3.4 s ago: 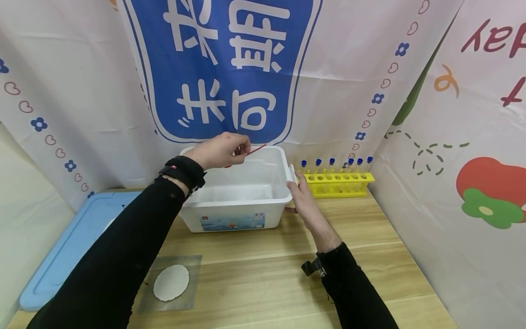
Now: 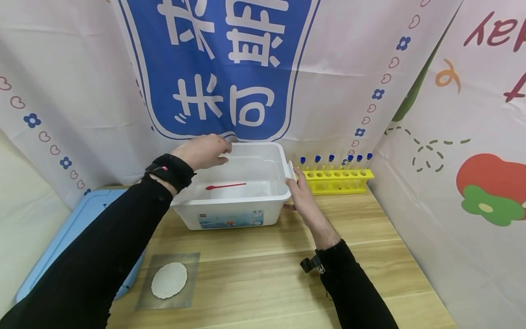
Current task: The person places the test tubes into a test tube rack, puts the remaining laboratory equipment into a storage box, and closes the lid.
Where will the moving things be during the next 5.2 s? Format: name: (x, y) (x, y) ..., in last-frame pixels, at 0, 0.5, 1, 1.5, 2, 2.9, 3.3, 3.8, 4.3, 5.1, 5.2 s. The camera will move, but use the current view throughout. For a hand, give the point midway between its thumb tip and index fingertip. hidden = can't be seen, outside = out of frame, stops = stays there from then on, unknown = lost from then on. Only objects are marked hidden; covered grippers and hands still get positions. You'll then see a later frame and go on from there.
square wire gauze with white center: (169, 281) (169, 281) (169, 281) (169, 281) (169, 281) (169, 281) (169, 281) (169, 281) (169, 282) (177, 277) (179, 276)
left hand: (222, 160) (219, 159) (217, 166) (217, 186) (219, 211) (211, 255) (198, 259) (186, 261) (185, 265) (192, 257) (193, 255)

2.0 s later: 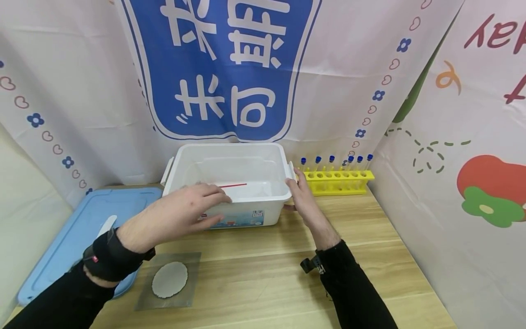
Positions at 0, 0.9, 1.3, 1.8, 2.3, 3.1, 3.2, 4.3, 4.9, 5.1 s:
square wire gauze with white center: (170, 280) (170, 280) (170, 280) (170, 280) (170, 281) (178, 276) (180, 275) (196, 261) (206, 230) (210, 215)
left hand: (220, 211) (212, 254) (198, 259) (187, 261) (185, 264) (193, 256) (194, 255) (194, 241) (195, 206) (197, 194)

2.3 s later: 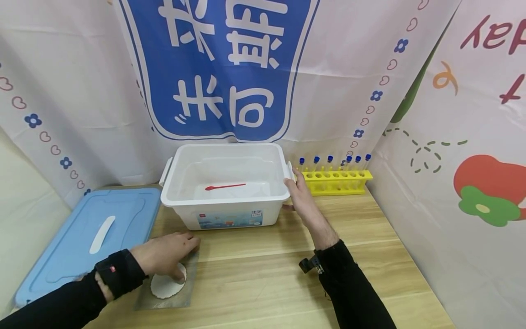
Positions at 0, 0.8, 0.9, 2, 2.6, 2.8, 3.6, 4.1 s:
square wire gauze with white center: (168, 281) (176, 276) (179, 276) (195, 261) (205, 230) (209, 216) (223, 174) (228, 175)
left hand: (184, 264) (191, 256) (192, 255) (193, 241) (193, 206) (195, 194) (211, 156) (223, 158)

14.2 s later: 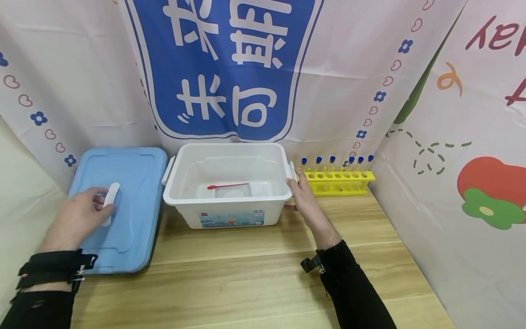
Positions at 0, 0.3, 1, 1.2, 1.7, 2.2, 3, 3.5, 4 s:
blue box lid with white handle: (112, 207) (111, 196) (114, 169) (117, 164) (128, 143) (139, 122) (152, 113) (155, 113) (160, 118)
left hand: (100, 200) (99, 191) (99, 166) (102, 160) (113, 141) (122, 118) (142, 110) (150, 109) (153, 114)

